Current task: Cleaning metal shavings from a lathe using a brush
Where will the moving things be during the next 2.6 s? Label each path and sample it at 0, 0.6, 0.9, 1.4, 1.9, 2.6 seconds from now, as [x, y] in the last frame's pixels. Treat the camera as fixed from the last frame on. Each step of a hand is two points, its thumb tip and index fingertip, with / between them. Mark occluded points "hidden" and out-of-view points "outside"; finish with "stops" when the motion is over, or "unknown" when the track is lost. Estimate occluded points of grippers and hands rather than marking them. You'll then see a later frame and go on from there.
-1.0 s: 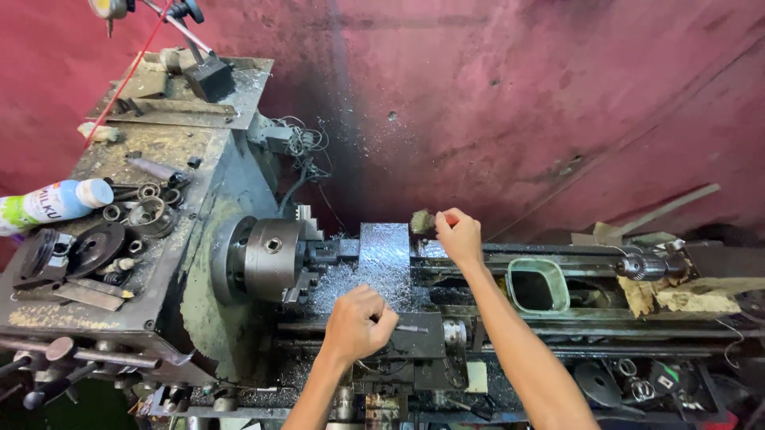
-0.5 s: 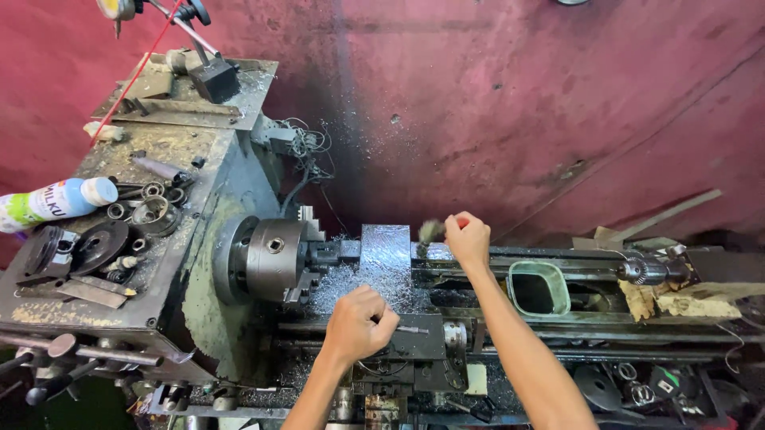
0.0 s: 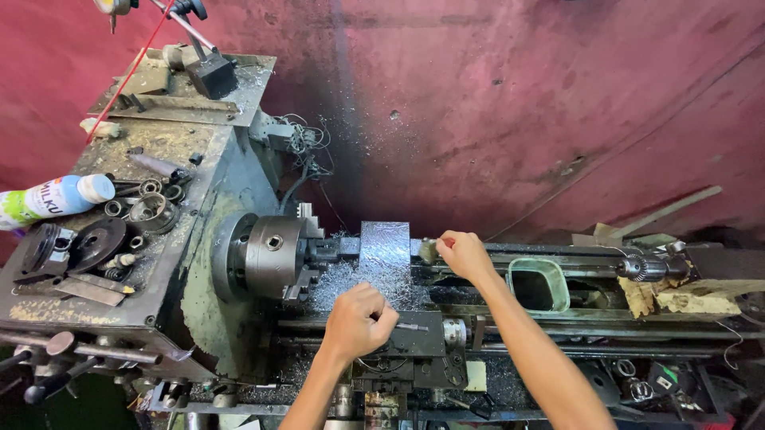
small brush with red handle: [433, 248] [432, 248] [472, 232] [469, 228] [471, 231] [427, 222]
right hand: [440, 241]/[441, 251] [448, 238]/[443, 245] [477, 226]/[481, 238] [473, 227]/[473, 230] [476, 228]/[477, 232] [437, 217]/[436, 224]

